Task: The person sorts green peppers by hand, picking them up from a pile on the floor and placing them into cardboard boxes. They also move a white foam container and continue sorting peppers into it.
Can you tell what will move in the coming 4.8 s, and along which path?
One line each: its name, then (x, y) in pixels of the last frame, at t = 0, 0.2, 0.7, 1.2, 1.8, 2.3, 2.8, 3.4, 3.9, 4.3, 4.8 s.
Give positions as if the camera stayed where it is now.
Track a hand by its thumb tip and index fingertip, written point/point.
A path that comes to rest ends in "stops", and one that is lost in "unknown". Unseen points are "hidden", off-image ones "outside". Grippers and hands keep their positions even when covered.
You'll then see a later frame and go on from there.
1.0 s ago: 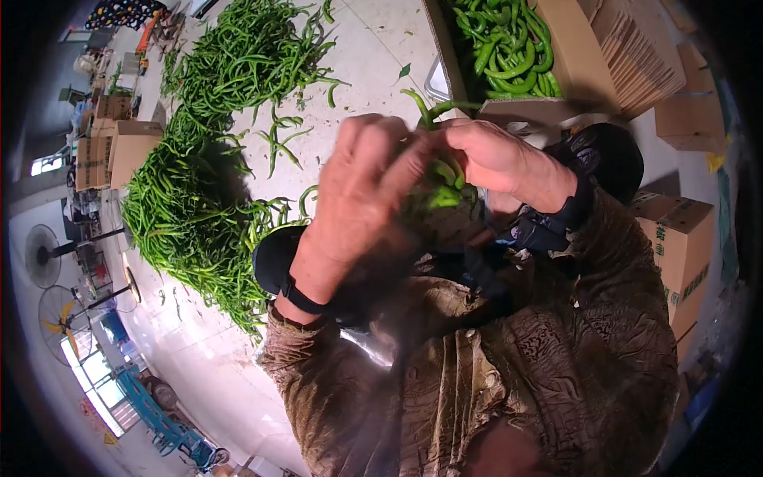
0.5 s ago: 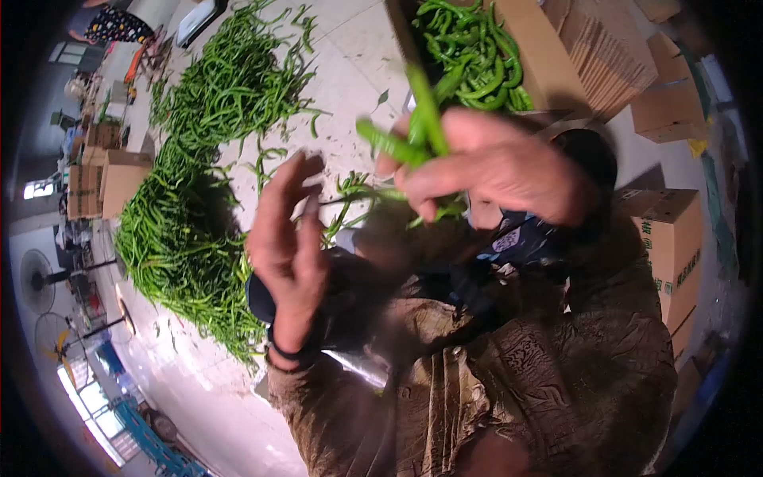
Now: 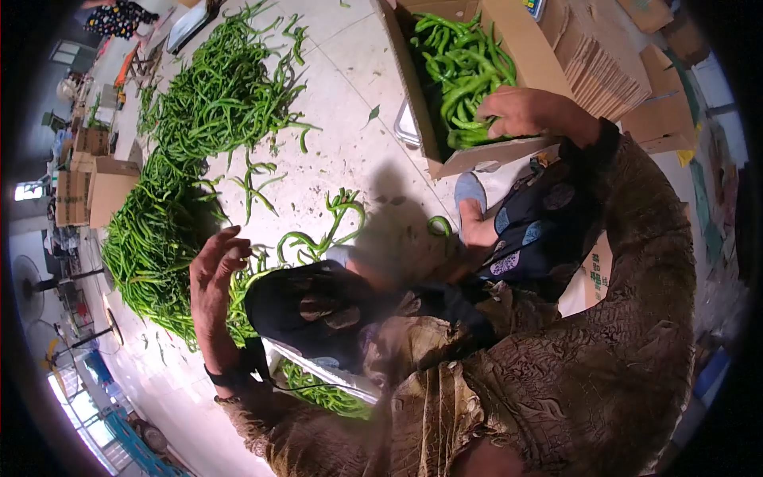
bunch of green peppers: (475, 119) (455, 126) hidden hidden hidden hidden hidden hidden hidden hidden hidden
bunch of curly green peppers: hidden hidden hidden (368, 228) (343, 203) (346, 191) (330, 204) (377, 158) (417, 201) (428, 204) (354, 189)
long thin green pepper: hidden hidden (311, 232) (311, 232) (311, 232) (311, 232) (311, 232) (311, 232) (317, 236) (309, 181) (273, 202)
hooked green pepper: (296, 237) (296, 237) (296, 237) (296, 237) (288, 239) (301, 257) (321, 212) hidden hidden hidden hidden
left hand: (238, 248)/(239, 230) (243, 256)/(245, 244) (340, 257)/(332, 249) (346, 233)/(344, 224) (305, 241)/(298, 246) (300, 256)/(294, 256) (320, 217)/(325, 218) (398, 233)/(386, 204) (350, 209)/(344, 201) (314, 198)/(313, 199) (266, 218)/(267, 210)
right hand: (487, 125)/(489, 111) (493, 139)/(483, 125) (388, 252)/(387, 245) (370, 230)/(370, 223) (344, 209)/(349, 202) (340, 195)/(342, 195) (333, 222)/(333, 209) (366, 167)/(375, 154) (429, 208)/(422, 198) (434, 216)/(431, 209) (347, 183)/(349, 182)

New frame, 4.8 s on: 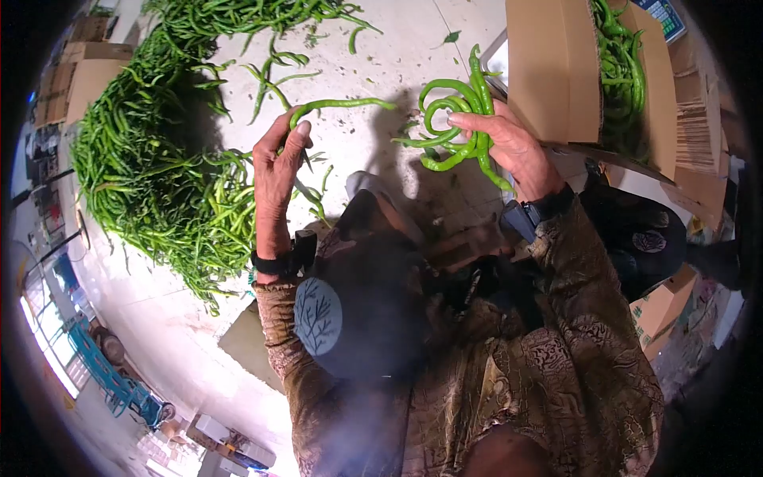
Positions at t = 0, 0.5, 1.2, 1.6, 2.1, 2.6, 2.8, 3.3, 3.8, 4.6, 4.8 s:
bunch of curly green peppers: (465, 125) (445, 140) (517, 211) (589, 229) (569, 230) (601, 226) (616, 210) (592, 206) (500, 182) (535, 146) (681, 81)
long thin green pepper: (331, 104) (373, 177) outside hidden hidden hidden hidden hidden hidden hidden hidden
wavy green pepper: hidden hidden hidden hidden hidden (390, 353) (294, 377) hidden hidden hidden hidden
left hand: (310, 125)/(308, 112) (347, 147)/(345, 114) (315, 408)/(279, 370) (396, 327)/(401, 301) (321, 400)/(306, 369) (304, 362)/(306, 320) (275, 381)/(267, 360) (562, 253)/(557, 206) (492, 204)/(507, 108) (572, 187)/(551, 129) (696, 151)/(657, 62)
right hand: (462, 115)/(457, 113) (438, 151)/(417, 111) (525, 229)/(487, 182) (581, 247)/(559, 216) (561, 259)/(536, 219) (619, 213)/(587, 192) (647, 186)/(614, 168) (618, 249)/(556, 194) (685, 215)/(667, 188) (597, 197)/(569, 158) (590, 198)/(560, 171)

